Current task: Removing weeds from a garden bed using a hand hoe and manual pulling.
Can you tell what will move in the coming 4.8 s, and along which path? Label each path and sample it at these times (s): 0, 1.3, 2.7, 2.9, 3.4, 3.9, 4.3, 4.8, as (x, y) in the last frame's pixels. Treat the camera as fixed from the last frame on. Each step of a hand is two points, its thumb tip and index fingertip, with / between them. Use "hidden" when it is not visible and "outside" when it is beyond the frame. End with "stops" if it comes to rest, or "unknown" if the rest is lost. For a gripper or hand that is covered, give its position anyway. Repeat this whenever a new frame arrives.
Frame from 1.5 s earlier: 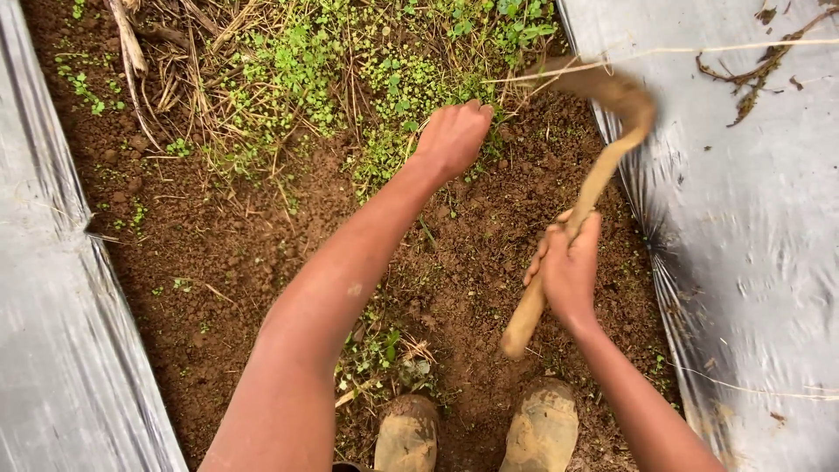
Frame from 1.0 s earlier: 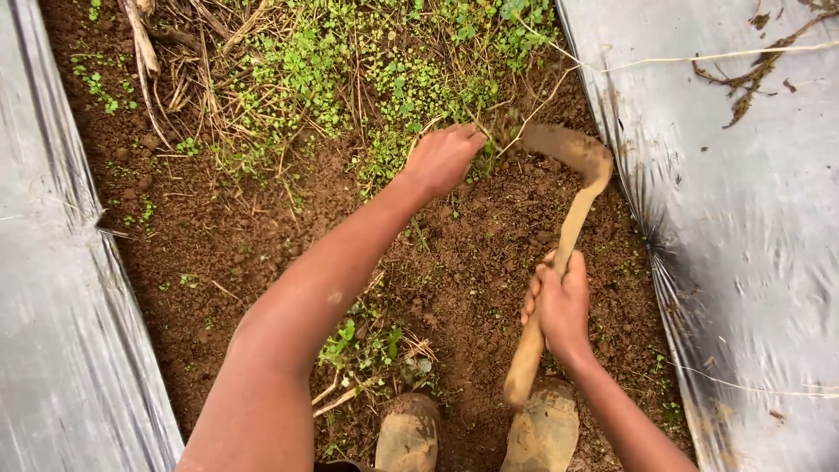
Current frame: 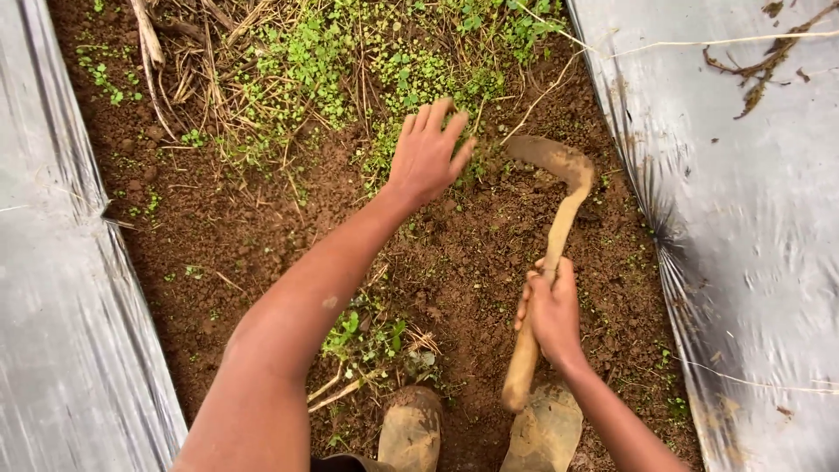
curved hand hoe with wooden handle: (560, 231) (554, 166) (566, 171) (539, 213) (557, 222) (539, 236) (541, 258) (589, 223)
left hand: (473, 138)/(465, 118) (446, 146)/(450, 144) (442, 159)/(449, 150) (439, 162)/(447, 152) (436, 166)/(447, 160) (444, 181)/(453, 176) (457, 215)/(478, 195) (451, 215)/(463, 204)
right hand: (535, 278)/(532, 266) (536, 213)/(535, 201) (544, 215)/(542, 204) (535, 248)/(529, 242) (545, 263)/(540, 255) (529, 273)/(525, 266) (539, 298)/(534, 294) (577, 270)/(575, 259)

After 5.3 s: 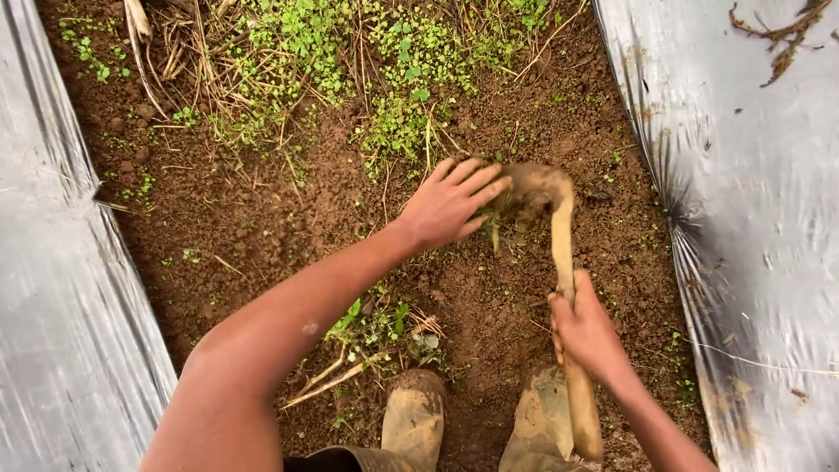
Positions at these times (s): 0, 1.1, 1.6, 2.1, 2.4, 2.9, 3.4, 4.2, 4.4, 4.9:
curved hand hoe with wooden handle: (564, 260) (655, 179) (625, 179) (578, 181) (578, 118) (554, 98) (517, 112) (489, 162) (488, 158) (501, 159)
left hand: (486, 219)/(505, 185) (514, 138)/(505, 135) (420, 159)/(415, 148) (390, 145)/(388, 118) (412, 132)/(380, 123) (392, 143)/(390, 150) (394, 148)/(391, 146) (400, 155)/(375, 145) (395, 150)/(386, 153) (404, 153)/(398, 152)
right hand: (558, 302)/(552, 293) (626, 232)/(629, 214) (602, 224)/(603, 208) (564, 231)/(569, 208) (552, 175)/(557, 147) (524, 164)/(528, 138) (496, 175)/(497, 155) (493, 209)/(488, 194) (494, 205)/(490, 186) (499, 212)/(496, 195)

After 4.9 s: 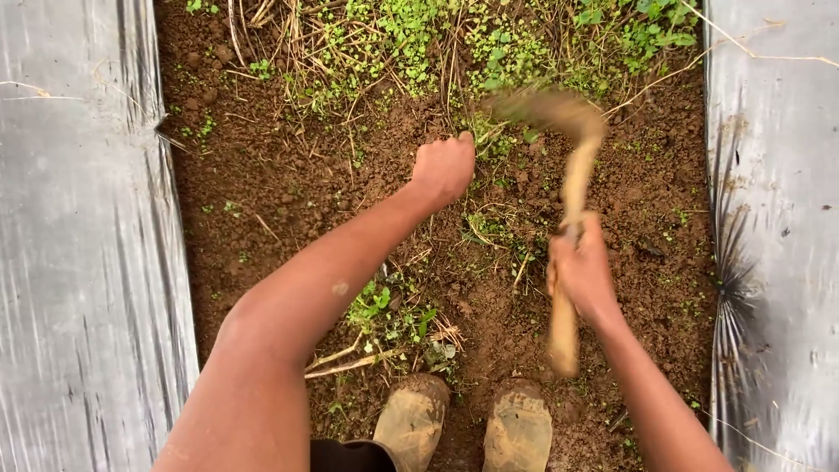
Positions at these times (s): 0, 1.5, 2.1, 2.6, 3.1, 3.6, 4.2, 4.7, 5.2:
curved hand hoe with wooden handle: (574, 191) (636, 173) (597, 159) (554, 189) (574, 214) (663, 183) (578, 230) (597, 218) (564, 259)
left hand: (466, 157)/(459, 155) (462, 167)/(444, 168) (455, 162)/(452, 167) (463, 173)/(459, 173) (471, 182)/(497, 166) (492, 202)/(491, 171) (475, 198)/(480, 180) (469, 200)/(479, 182) (469, 199)/(505, 172)
right hand: (558, 243)/(559, 226) (592, 233)/(600, 210) (566, 215)/(570, 195) (559, 234)/(554, 220) (582, 264)/(579, 242) (611, 241)/(622, 219) (569, 284)/(569, 266) (582, 273)/(583, 253) (553, 313)/(553, 294)

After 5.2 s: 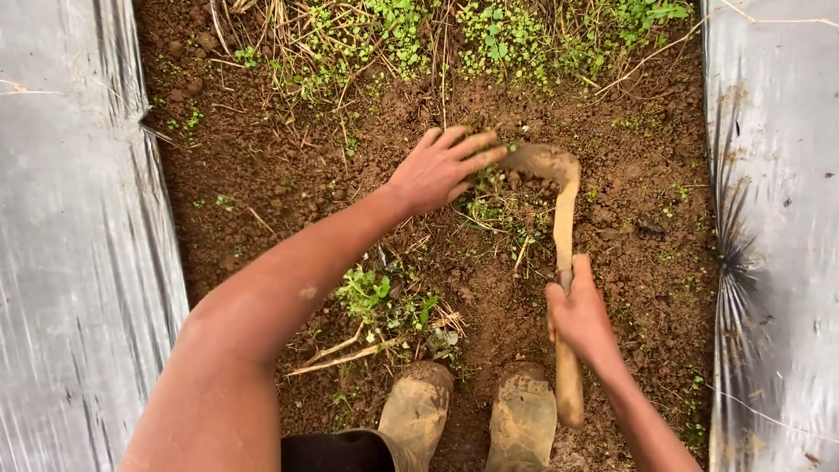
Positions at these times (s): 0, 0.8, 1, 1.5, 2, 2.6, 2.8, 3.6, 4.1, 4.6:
curved hand hoe with wooden handle: (564, 239) (641, 165) (554, 203) (638, 193) (591, 262) (588, 265) (604, 258) (659, 247) (633, 244) (633, 246)
left hand: (466, 182)/(501, 152) (463, 204)/(463, 184) (471, 199)/(467, 178) (477, 216)/(488, 192) (496, 230)/(509, 199) (495, 231)/(514, 185) (491, 235)/(512, 200) (476, 217)/(484, 196) (467, 241)/(473, 214) (391, 260)/(373, 253)
right hand: (555, 293)/(554, 274) (594, 225)/(603, 203) (555, 256)/(554, 232) (608, 248)/(611, 225) (590, 317)/(588, 294) (583, 318)/(588, 311) (595, 311)/(598, 304) (631, 297)/(639, 285) (609, 297)/(617, 282) (610, 296)/(615, 282)

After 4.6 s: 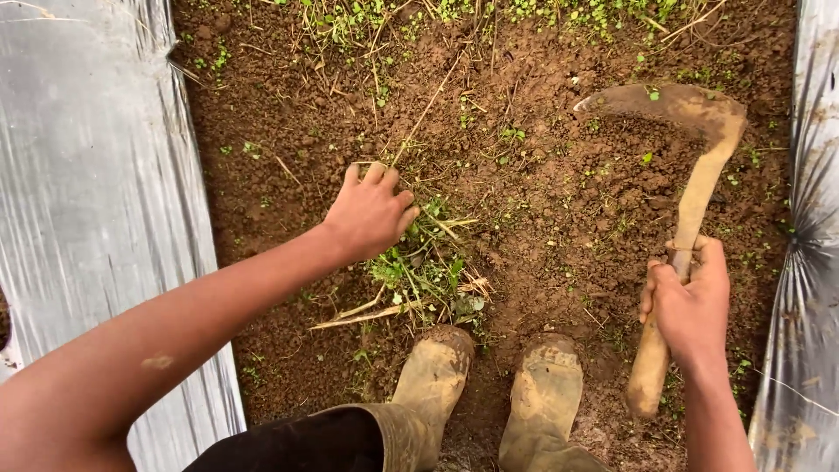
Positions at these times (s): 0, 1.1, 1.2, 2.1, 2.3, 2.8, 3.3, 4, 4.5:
curved hand hoe with wooden handle: (694, 210) (673, 202) (671, 192) (553, 206) (558, 227) (510, 234) (560, 225) (658, 210) (675, 210)
bunch of pulled weeds and dry stalks: (422, 269) (422, 269) (422, 269) (422, 269) (422, 269) (422, 269) (431, 267) (428, 274) (360, 187)
left hand: (421, 214)/(402, 208) (483, 129)/(464, 134) (482, 121)/(468, 133) (425, 154)/(421, 138) (408, 172)/(420, 156) (414, 184)/(435, 156) (432, 226)/(443, 207) (441, 317)/(482, 251) (386, 206)/(390, 159)
right hand: (660, 264)/(668, 248) (645, 261)/(649, 234) (644, 253)/(649, 225) (552, 260)/(547, 243) (558, 286)/(553, 266) (517, 282)/(513, 265) (568, 282)/(562, 259) (633, 260)/(644, 245) (646, 261)/(658, 244)

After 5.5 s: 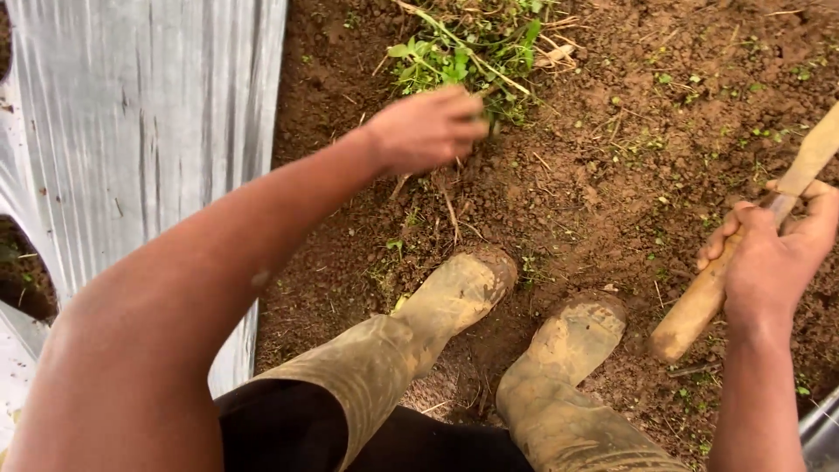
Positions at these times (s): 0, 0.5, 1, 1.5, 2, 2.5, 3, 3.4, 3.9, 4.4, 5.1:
curved hand hoe with wooden handle: (802, 170) (761, 158) (791, 162) (812, 145) outside outside outside outside hidden hidden outside
bunch of pulled weeds and dry stalks: (475, 55) (475, 55) (487, 81) (481, 39) (461, 43) (482, 54) (500, 92) (500, 92) (500, 92) hidden hidden
left hand: (440, 157)/(456, 149) (397, 234)/(439, 240) (469, 90)/(486, 79) (500, 180)/(571, 136) (484, 82)/(509, 82) (567, 10)/outside (719, 23)/outside outside outside outside outside
right hand: (752, 208)/(777, 191) (721, 188)/(731, 176) (741, 197)/(765, 178) (750, 198)/(778, 177) (784, 195)/(816, 179) (807, 215)/(823, 192) outside outside unknown

